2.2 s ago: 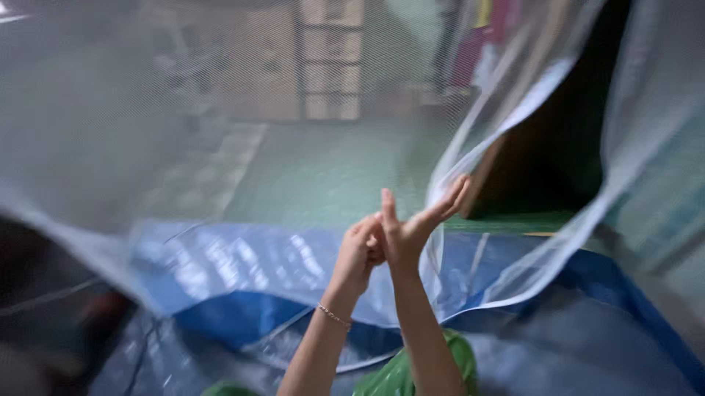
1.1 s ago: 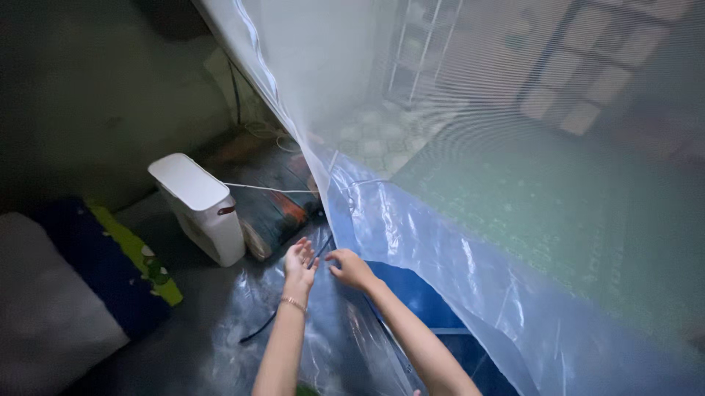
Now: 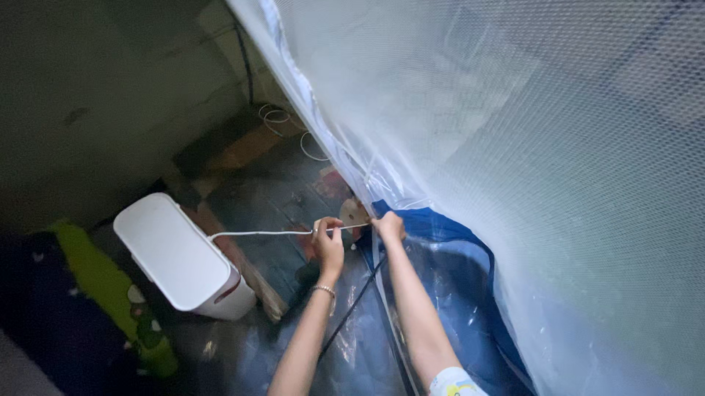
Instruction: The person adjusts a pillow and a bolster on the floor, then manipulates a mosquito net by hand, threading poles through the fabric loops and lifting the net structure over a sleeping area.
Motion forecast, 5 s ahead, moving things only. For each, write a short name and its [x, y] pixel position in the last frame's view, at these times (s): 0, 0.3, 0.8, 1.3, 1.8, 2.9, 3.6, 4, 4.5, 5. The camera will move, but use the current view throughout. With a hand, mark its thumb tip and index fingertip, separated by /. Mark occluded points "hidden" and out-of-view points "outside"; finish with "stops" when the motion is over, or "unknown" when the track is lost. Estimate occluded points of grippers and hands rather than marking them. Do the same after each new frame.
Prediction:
white mosquito net with blue hem: [463, 181] [462, 174] [456, 171] [455, 170] [453, 171] [458, 167] [455, 165] [454, 157] stops
left hand: [337, 226]/[337, 223] [341, 232]/[342, 230] [353, 245]/[344, 221] [356, 240]/[350, 218] [354, 240]/[352, 216] [360, 222]/[358, 223] [364, 224]/[357, 224] [331, 176]/[328, 170] [350, 184]/[348, 185] [345, 139]/[336, 121]
right hand: [370, 219]/[384, 221] [371, 220]/[383, 214] [373, 221]/[376, 224] [362, 227]/[368, 228] [368, 223]/[371, 221] [346, 183]/[346, 194] [338, 170]/[334, 177] [329, 158]/[326, 174] [323, 111]/[318, 129] [323, 113]/[318, 123]

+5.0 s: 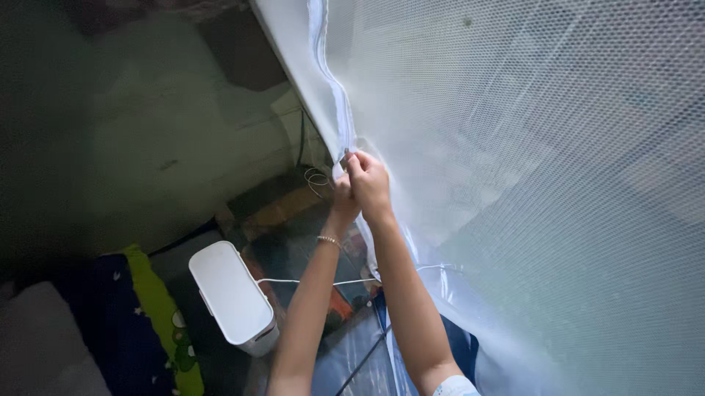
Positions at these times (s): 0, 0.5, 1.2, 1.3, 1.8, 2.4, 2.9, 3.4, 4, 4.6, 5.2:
white mosquito net with blue hem: [452, 198] [443, 191] [445, 183] [447, 183] [446, 166] [463, 183] [512, 254] [583, 330] [574, 359] outside outside
left hand: [371, 181]/[365, 167] [371, 196]/[369, 192] [361, 165]/[356, 160] [360, 168]/[354, 166] [361, 187]/[357, 190] [353, 203]/[353, 197] [426, 313]/[410, 290] outside outside outside outside
right hand: [351, 157]/[347, 164] [339, 125]/[337, 134] [339, 117]/[334, 127] [336, 116]/[332, 125] outside/[295, 31] [335, 159]/[343, 169] [478, 316]/[479, 312] outside outside outside outside

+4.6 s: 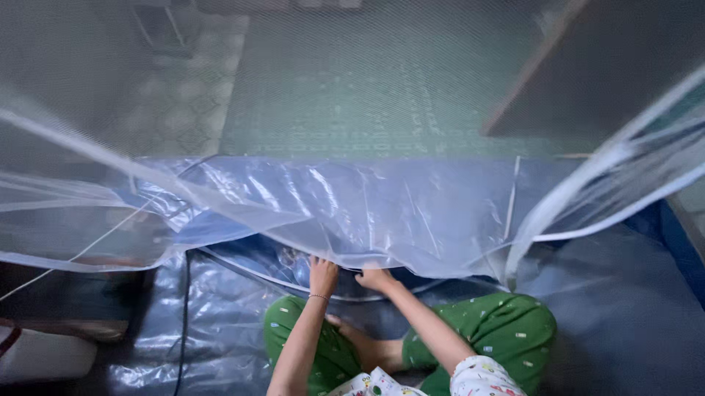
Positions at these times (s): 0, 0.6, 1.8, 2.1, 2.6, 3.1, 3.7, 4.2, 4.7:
white mosquito net with blue hem: [342, 187] [364, 224] [358, 240] [341, 239] [305, 246] [292, 238] [279, 253] [292, 254] [314, 246]
left hand: [335, 268]/[337, 260] [272, 282]/[279, 271] [339, 333]/[338, 274] [364, 328]/[352, 271] [327, 310]/[318, 296] [181, 359]/[147, 386] [176, 352]/[141, 336] [253, 336]/[221, 312] [332, 312]/[328, 292]
right hand: [356, 273]/[356, 256] [443, 304]/[426, 293] [404, 298]/[408, 258] [394, 293]/[393, 278] [383, 287]/[388, 260] [298, 326]/[282, 318] [313, 321]/[302, 291] [327, 319]/[318, 294] [387, 303]/[384, 299]

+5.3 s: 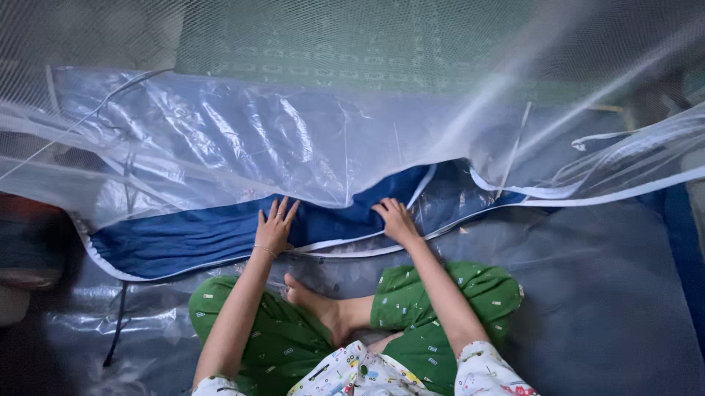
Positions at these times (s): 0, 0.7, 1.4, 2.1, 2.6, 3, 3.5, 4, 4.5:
white mosquito net with blue hem: [319, 165] [309, 168] [305, 168] [319, 177] [317, 175] [317, 182] [321, 174] [320, 170] [286, 176]
left hand: [290, 248]/[298, 201] [272, 243]/[270, 243] [257, 246]/[252, 245] [266, 233]/[263, 233] [330, 221]/[329, 217] [281, 250]/[286, 247] [305, 236]/[304, 232] [293, 223]/[295, 222] [219, 261]/[214, 251]
right hand: [388, 219]/[374, 207] [373, 235]/[371, 225] [372, 217]/[373, 214] [399, 215]/[399, 212] [399, 217]/[400, 215] [411, 225]/[404, 221] [414, 215]/[411, 210] [403, 216]/[402, 212] [306, 246]/[305, 239]

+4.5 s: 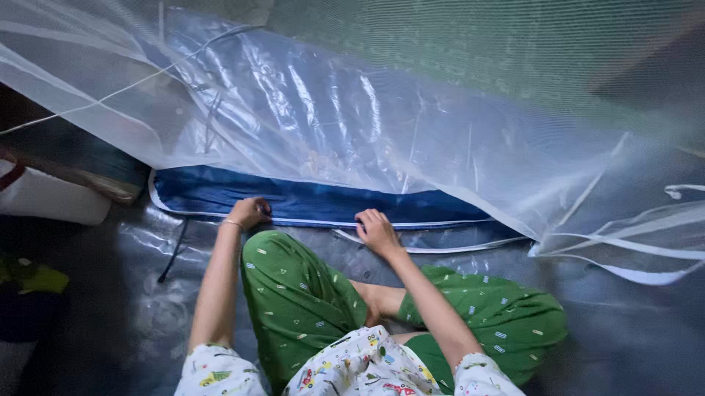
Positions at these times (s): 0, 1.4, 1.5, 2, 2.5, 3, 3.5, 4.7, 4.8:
left hand: [272, 220]/[270, 211] [270, 227]/[272, 213] [266, 224]/[269, 210] [265, 224]/[265, 214] [258, 225]/[264, 216] [262, 230]/[267, 215] [268, 230]/[265, 221] [275, 239]/[281, 229] [273, 240]/[280, 228]
right hand: [358, 226]/[359, 219] [410, 238]/[402, 226] [413, 238]/[405, 226] [411, 231]/[409, 226] [411, 237]/[411, 229] [418, 234]/[415, 227] [418, 238]/[417, 229] [408, 233]/[399, 226] [410, 233]/[400, 226]

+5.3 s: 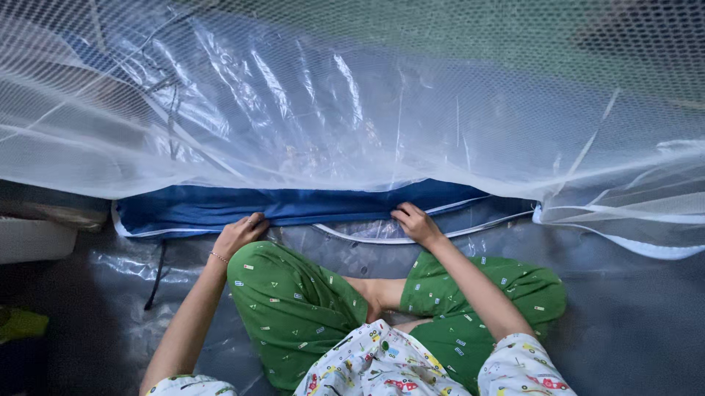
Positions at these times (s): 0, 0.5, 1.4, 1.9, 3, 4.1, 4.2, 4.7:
left hand: [259, 236]/[266, 223] [263, 234]/[266, 221] [264, 227]/[268, 211] [265, 228]/[270, 214] [259, 223]/[263, 211] [258, 209]/[260, 202] [259, 209]/[259, 199] [260, 216]/[262, 208]
right hand: [397, 219]/[393, 212] [394, 224]/[391, 212] [404, 208]/[400, 201] [405, 215]/[399, 203] [404, 214]/[401, 203] [406, 196]/[406, 191] [406, 197]/[405, 194] [409, 210]/[409, 201]

